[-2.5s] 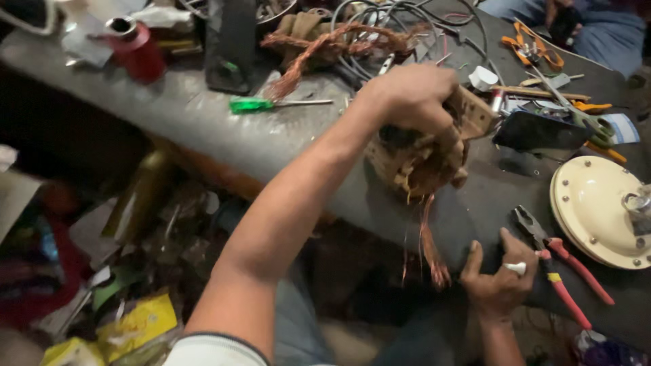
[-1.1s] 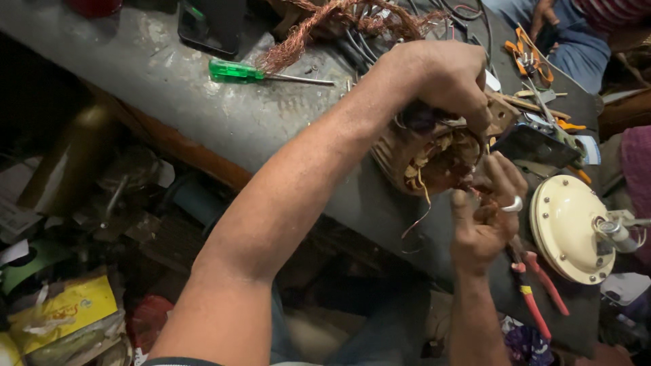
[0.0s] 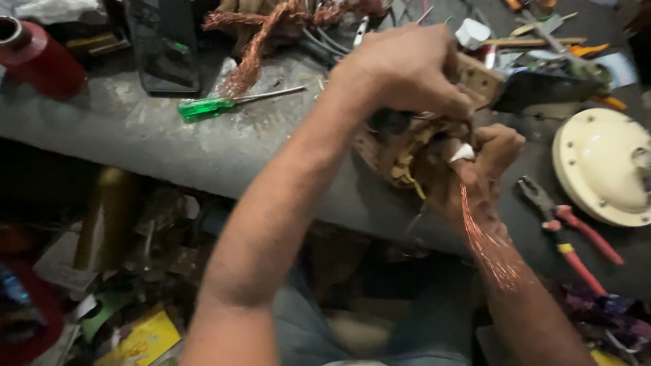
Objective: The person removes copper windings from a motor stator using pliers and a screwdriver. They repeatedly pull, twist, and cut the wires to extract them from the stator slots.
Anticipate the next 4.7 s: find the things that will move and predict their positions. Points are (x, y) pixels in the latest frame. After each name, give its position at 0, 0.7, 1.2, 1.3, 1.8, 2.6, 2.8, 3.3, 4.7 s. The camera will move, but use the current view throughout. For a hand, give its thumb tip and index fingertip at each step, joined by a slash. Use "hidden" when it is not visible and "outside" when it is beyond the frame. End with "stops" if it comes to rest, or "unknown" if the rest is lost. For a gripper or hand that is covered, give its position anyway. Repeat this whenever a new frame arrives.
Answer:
rusty motor stator housing: (422, 132) (424, 126) (425, 133) (424, 139) (417, 134) (415, 129) (415, 129) (418, 133) (407, 125)
red-handled pliers: (559, 224) (559, 224) (559, 224) (559, 224) (559, 224) (551, 209) (530, 226) (442, 243) (465, 199)
copper winding strand bundle: (478, 232) (469, 192) (380, 254) stops
left hand: (457, 118)/(439, 83) (454, 120)/(443, 82) (456, 138)/(451, 95) (458, 135)/(447, 97) (452, 135)/(455, 95) (444, 128)/(440, 93) (447, 132)/(443, 90) (449, 138)/(448, 98) (424, 142)/(440, 87)
right hand: (429, 170)/(446, 154) (452, 168)/(456, 165) (431, 187)/(449, 183) (434, 186)/(454, 182) (430, 168)/(439, 166) (551, 251)/(569, 231) (532, 263)/(547, 244) (469, 285)/(454, 274) (489, 229)/(477, 214)

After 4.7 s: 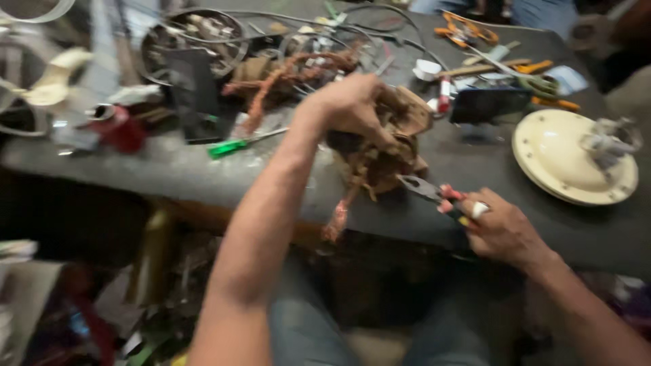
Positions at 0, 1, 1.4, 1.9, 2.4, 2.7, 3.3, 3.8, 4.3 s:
rusty motor stator housing: (381, 144) (386, 184) (377, 154) stops
red-handled pliers: (448, 200) (501, 268) (523, 208) stops
copper winding strand bundle: (340, 213) (340, 213) (350, 239) (393, 223) (386, 217) (389, 222) (392, 224) (392, 226) (385, 231)
left hand: (391, 152)/(398, 112) (394, 206)/(410, 154) (367, 225)/(340, 208) (404, 246)/(406, 231) (383, 250)/(391, 230) (385, 251)/(393, 230) (385, 254)/(392, 231) (380, 251)/(389, 228) (370, 211)/(383, 195)
right hand: (474, 224)/(458, 211) (515, 310)/(523, 288) (487, 224)/(500, 208) (414, 196)/(418, 184) (417, 209)/(423, 197) (393, 200)/(413, 204) (401, 201)/(410, 201) (417, 225)/(418, 207) (440, 209)/(441, 202)

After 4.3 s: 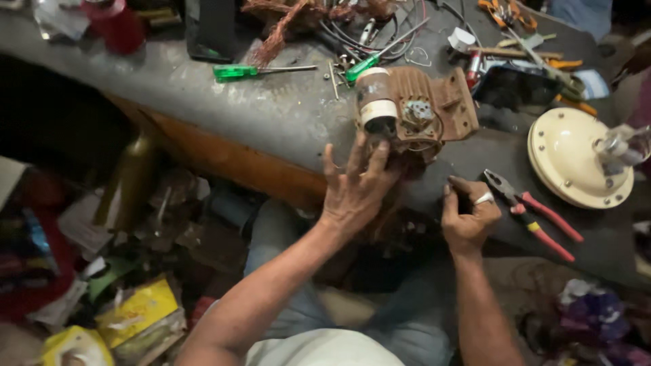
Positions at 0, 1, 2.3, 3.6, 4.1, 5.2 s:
copper winding strand bundle: (392, 193) (393, 196) (430, 175) (411, 194) (428, 193) (416, 188)
left hand: (380, 171)/(399, 156) (388, 242)/(390, 234) (404, 184)/(425, 173) (424, 252)/(429, 248) (397, 190)/(416, 178) (397, 186)/(413, 181)
right hand: (448, 184)/(451, 178) (403, 174)/(401, 168) (443, 184)/(445, 185) (412, 185)/(410, 180) (439, 202)/(437, 193) (424, 205)/(422, 191)

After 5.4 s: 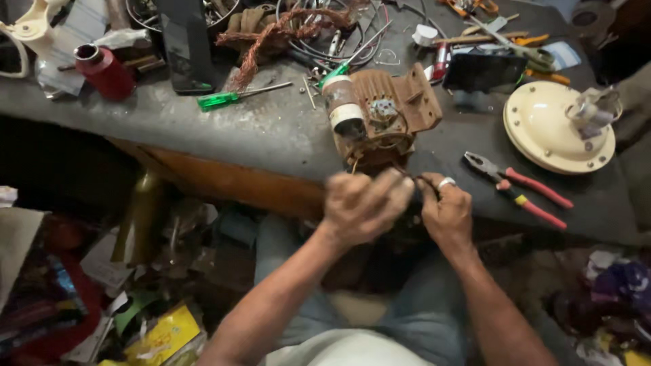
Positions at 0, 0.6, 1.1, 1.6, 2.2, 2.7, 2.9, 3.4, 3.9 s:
rusty motor stator housing: (378, 115) (381, 103) (372, 94) (366, 98) (401, 92) (408, 90) (407, 93) (401, 100) (399, 100)
copper winding strand bundle: (412, 178) (435, 159) (442, 165) (434, 169) (415, 176) (415, 171) (410, 176) (407, 174) (406, 171)
left hand: (399, 189)/(399, 170) (401, 92)/(385, 74) (387, 75)/(377, 71) (379, 81)/(372, 75) (369, 90)/(369, 83) (376, 83)/(377, 76) (374, 84)/(375, 76) (359, 83)/(362, 80) (360, 83)/(362, 82)
right hand: (425, 180)/(426, 174) (444, 166)/(445, 159) (451, 172)/(446, 169) (446, 175)/(446, 171) (430, 178)/(432, 175) (428, 175)/(431, 169) (426, 182)/(430, 175) (426, 183)/(427, 170) (424, 179)/(426, 166)

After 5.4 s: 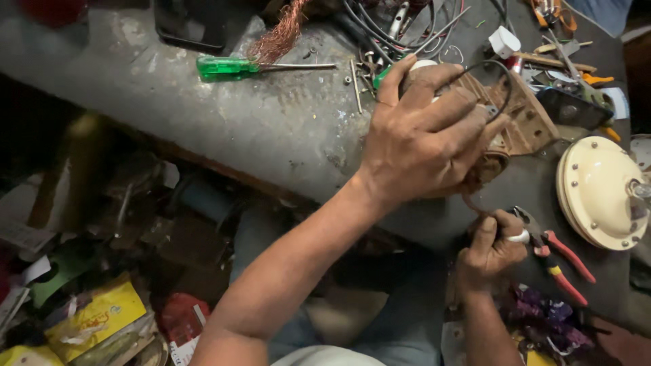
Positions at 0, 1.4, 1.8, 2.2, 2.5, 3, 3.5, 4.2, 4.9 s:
rusty motor stator housing: (478, 132) (450, 148) (450, 148) (450, 148) (450, 148) (450, 148) (450, 148) (449, 90) (443, 89)
red-handled pliers: (545, 248) (548, 249) (533, 257) (471, 267) (456, 271) (445, 241) (441, 221) (468, 163) (452, 154)
copper winding strand bundle: (474, 205) (437, 251) (364, 218) (402, 207) (346, 206) (383, 240) (397, 248) (426, 264) (426, 264)
left hand: (498, 125)/(479, 116) (438, 246)/(412, 223) (418, 208)/(422, 203) (426, 201)/(425, 201) (411, 212)/(411, 211) (420, 236)/(419, 220) (427, 240)/(429, 226) (510, 60)/(471, 45) (520, 62)/(473, 44)
right hand: (492, 219)/(488, 215) (542, 263)/(565, 258) (526, 277)/(542, 271) (481, 296)/(467, 283) (466, 307)/(446, 288) (461, 277)/(438, 254) (449, 259)/(436, 237) (500, 211)/(491, 172) (464, 204)/(469, 169)

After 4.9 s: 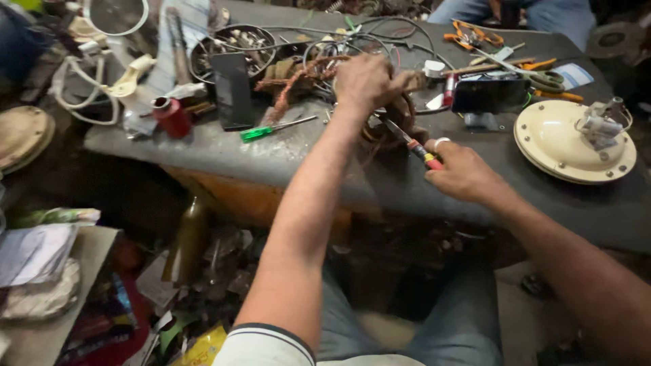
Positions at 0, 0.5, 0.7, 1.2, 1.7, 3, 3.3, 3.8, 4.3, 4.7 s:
rusty motor stator housing: (384, 110) (402, 138) (399, 145) (402, 152) (396, 159) (407, 112) (428, 115) (463, 133) (440, 132) (440, 132)
red-handled pliers: (417, 148) (441, 227) (502, 236) (517, 199) stops
copper winding strand bundle: (368, 168) (368, 168) (368, 168) (368, 168) (431, 197) (403, 174) (402, 177) (410, 183) (406, 220) (413, 220)
left hand: (411, 76)/(385, 79) (431, 143)/(407, 119) (434, 157)/(453, 122) (435, 135)/(421, 119) (443, 146)/(435, 107) (399, 153)/(368, 79) (413, 148)/(428, 78) (431, 173)/(449, 105) (274, 124)/(274, 105) (279, 117)/(277, 112)
right hand: (428, 175)/(426, 152) (457, 255)/(445, 235) (499, 269)/(510, 248) (384, 204)/(424, 180) (426, 210)/(423, 205) (408, 202)/(412, 198) (400, 197)/(403, 195) (392, 215)/(401, 202) (422, 228)/(435, 202) (411, 265)/(412, 253)

